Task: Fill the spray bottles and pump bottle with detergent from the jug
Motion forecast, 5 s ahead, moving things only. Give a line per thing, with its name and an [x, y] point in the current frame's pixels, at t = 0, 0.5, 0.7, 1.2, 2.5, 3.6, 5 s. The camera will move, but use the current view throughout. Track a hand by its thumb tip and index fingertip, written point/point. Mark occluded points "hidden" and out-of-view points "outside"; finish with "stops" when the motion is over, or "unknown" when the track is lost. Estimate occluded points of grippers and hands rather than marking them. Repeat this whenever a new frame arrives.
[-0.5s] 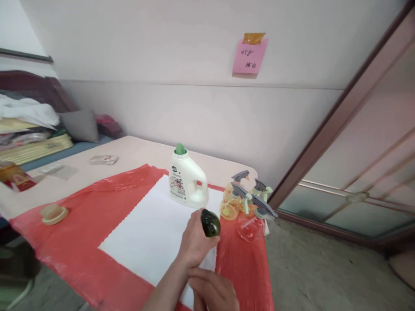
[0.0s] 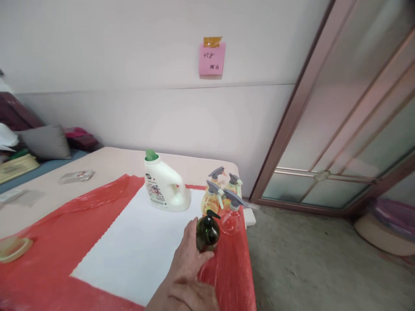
green pump bottle: [207, 235] [208, 236] [208, 236] [208, 236] [208, 236] [208, 236] [184, 274]
black pump head: [211, 216] [211, 220] [211, 220] [211, 220] [211, 220] [211, 220] [151, 254]
white detergent jug: [165, 185] [165, 185] [165, 185] [165, 185] [161, 189] [142, 218] [142, 218]
left hand: [206, 253]/[196, 219] [182, 254]/[173, 227] [183, 259]/[161, 224] [175, 248]/[157, 217] [117, 228]/[120, 219] [130, 238]/[106, 224] [163, 265]/[165, 239]

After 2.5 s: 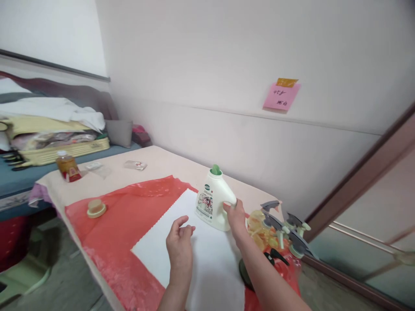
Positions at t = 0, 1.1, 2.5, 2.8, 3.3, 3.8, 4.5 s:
green pump bottle: [248, 273] [248, 273] [231, 302] [227, 301] [223, 288] [221, 286] [219, 288]
black pump head: [275, 256] [275, 256] [225, 266] [213, 262] [201, 250] [200, 246] [195, 244]
white detergent jug: [215, 201] [213, 226] stops
left hand: [188, 226]/[187, 218] [212, 242]/[198, 222] [252, 285]/[241, 258] [243, 267]/[239, 273] [227, 249]/[229, 259] [226, 247]/[224, 257] [218, 241]/[219, 256]
right hand: [226, 200]/[230, 199] [265, 283]/[276, 265] [264, 277]/[239, 285] [254, 274]/[227, 274] [255, 270]/[222, 273] [258, 277]/[227, 271] [262, 286]/[235, 265]

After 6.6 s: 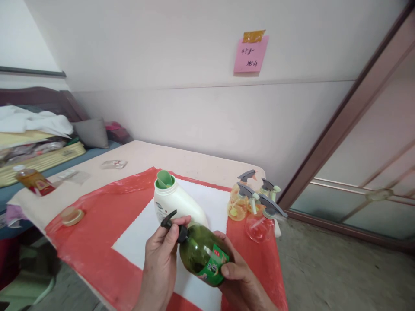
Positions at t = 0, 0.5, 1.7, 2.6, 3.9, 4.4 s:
green pump bottle: [204, 255] [210, 260] [210, 198] [166, 161] [148, 161] [187, 172]
black pump head: [171, 223] [183, 222] [132, 213] [121, 215] [126, 213] [126, 211]
left hand: [176, 224]/[181, 218] [186, 237]/[189, 220] [140, 210]/[147, 218] [129, 212]/[138, 220] [132, 210]/[139, 219] [131, 209]/[144, 216]
right hand: [226, 271]/[216, 235] [221, 239]/[198, 257] [220, 200]/[223, 180] [162, 167]/[173, 134] [141, 170]/[142, 141] [186, 167]/[200, 152]

